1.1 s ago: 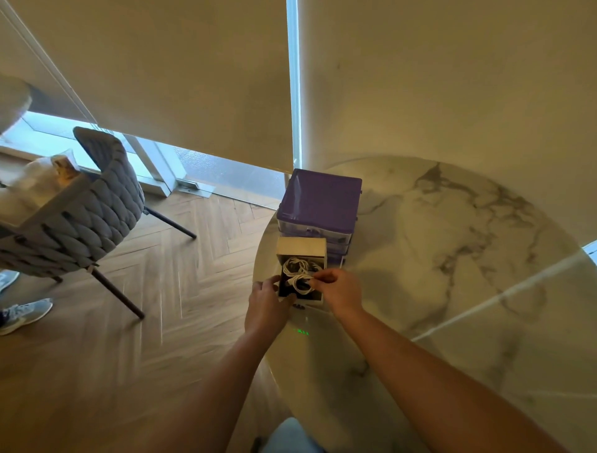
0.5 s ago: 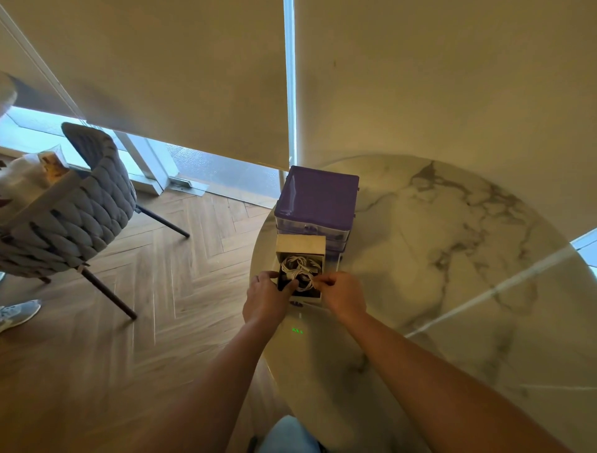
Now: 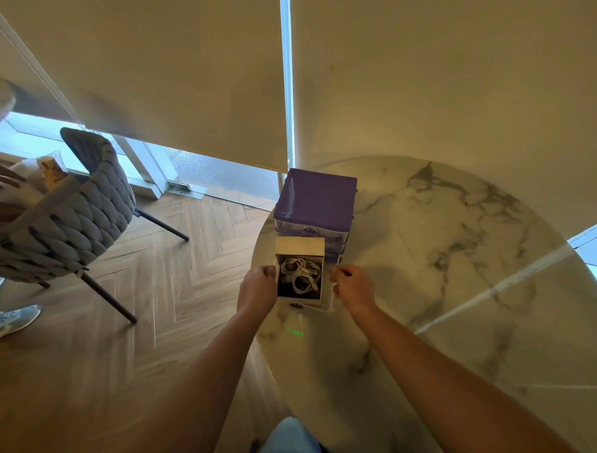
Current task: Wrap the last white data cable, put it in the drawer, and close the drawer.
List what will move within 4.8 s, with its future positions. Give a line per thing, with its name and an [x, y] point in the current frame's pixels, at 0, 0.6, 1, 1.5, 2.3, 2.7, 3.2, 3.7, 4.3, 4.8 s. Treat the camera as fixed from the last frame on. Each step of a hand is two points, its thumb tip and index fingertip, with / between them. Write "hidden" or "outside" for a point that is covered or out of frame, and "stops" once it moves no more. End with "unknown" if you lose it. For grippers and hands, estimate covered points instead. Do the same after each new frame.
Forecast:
left hand: [269, 265]/[273, 269] [286, 252]/[279, 256] [289, 256]/[282, 265] [292, 276]/[280, 270] [292, 274]/[287, 250] [300, 286]/[292, 252] [297, 277]/[295, 255] [296, 282]/[291, 255] [299, 285]/[289, 255] [298, 282]/[286, 253]
right hand: [332, 268]/[327, 272] [311, 256]/[319, 244] [314, 279]/[319, 259] [314, 292]/[320, 278] [320, 288]/[328, 259] [322, 288]/[325, 265] [321, 291]/[326, 264] [316, 288]/[324, 263] [316, 290]/[321, 263] [318, 286]/[321, 261]

